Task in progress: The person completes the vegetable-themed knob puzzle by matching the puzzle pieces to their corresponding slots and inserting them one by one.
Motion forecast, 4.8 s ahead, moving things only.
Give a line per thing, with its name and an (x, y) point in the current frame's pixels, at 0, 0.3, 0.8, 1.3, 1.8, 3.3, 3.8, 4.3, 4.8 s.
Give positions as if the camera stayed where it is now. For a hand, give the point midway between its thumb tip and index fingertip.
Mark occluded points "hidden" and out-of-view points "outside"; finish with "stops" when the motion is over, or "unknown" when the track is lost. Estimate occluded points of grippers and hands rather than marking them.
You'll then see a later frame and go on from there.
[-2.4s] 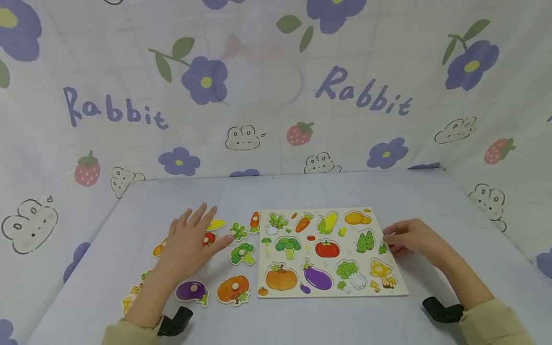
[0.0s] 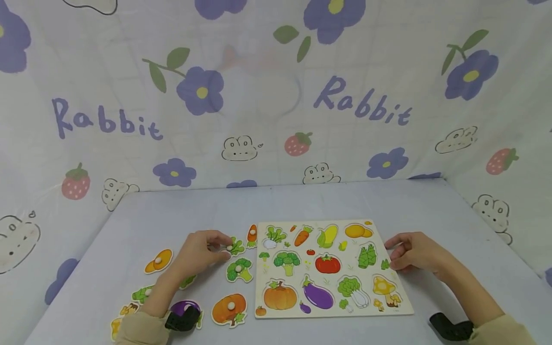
white radish puzzle piece: (233, 248) (233, 249) (232, 251) (230, 255) (227, 255) (275, 239) stops
left hand: (241, 242) (239, 243) (238, 244) (238, 246) (236, 245) (279, 229) (268, 221) (258, 222) (259, 224)

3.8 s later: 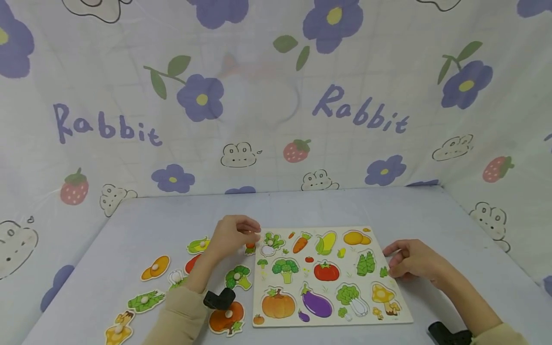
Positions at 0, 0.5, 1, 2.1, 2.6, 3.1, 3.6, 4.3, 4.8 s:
orange carrot puzzle piece: (250, 244) (250, 244) (251, 242) (249, 244) (244, 245) (242, 243) (244, 231) (252, 222) (261, 225)
left hand: (267, 227) (256, 228) (258, 230) (256, 234) (249, 233) (248, 233) (248, 227) (258, 218) (265, 221)

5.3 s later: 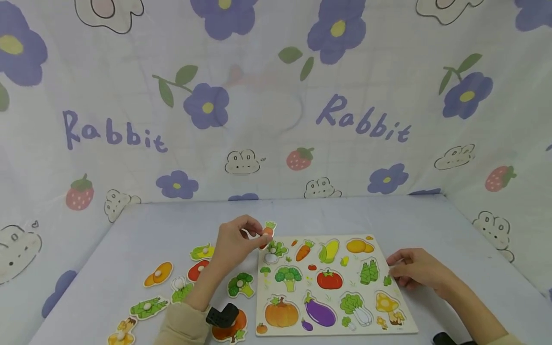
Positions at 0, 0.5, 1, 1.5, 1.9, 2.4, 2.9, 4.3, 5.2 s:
orange carrot puzzle piece: (267, 234) (266, 235) (295, 250) (304, 251) stops
left hand: (271, 230) (270, 231) (297, 242) (308, 241) (307, 241) (305, 242) (304, 242) (278, 227) (213, 239)

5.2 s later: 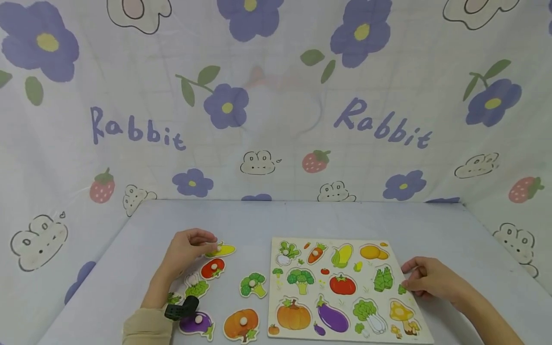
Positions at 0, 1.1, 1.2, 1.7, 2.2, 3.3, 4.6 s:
yellow corn puzzle piece: (219, 249) (220, 251) (220, 251) (220, 250) (219, 249) (214, 233) (239, 231)
left hand: (226, 237) (230, 243) (230, 243) (229, 243) (227, 242) (224, 227) (247, 225)

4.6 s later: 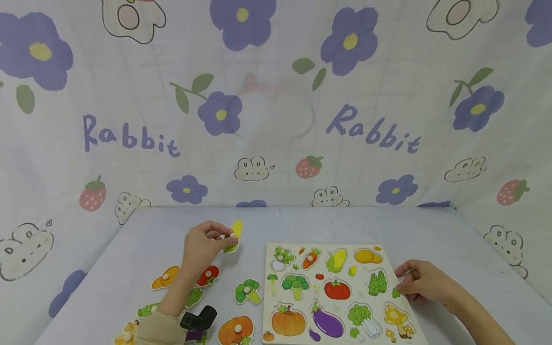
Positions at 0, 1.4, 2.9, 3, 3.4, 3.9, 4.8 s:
yellow corn puzzle piece: (234, 237) (331, 253) (336, 258) stops
left hand: (242, 230) (330, 243) (337, 250) stops

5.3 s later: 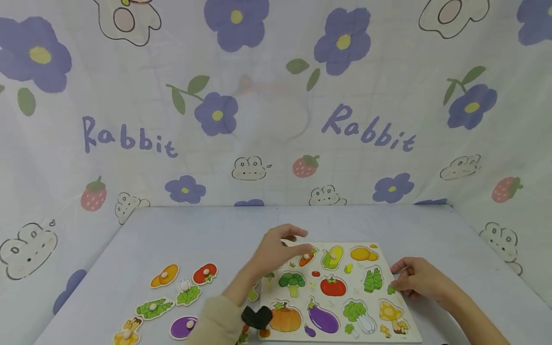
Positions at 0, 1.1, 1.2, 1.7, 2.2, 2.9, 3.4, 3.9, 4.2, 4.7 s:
orange-brown potato puzzle piece: (165, 276) (165, 276) (165, 276) (166, 275) (166, 276) (160, 275) (158, 267) (170, 243) (184, 241) (217, 246)
left hand: (309, 235) (181, 260) (182, 261) (182, 264) (183, 264) (178, 263) (176, 253) (184, 235) (197, 232) (227, 237)

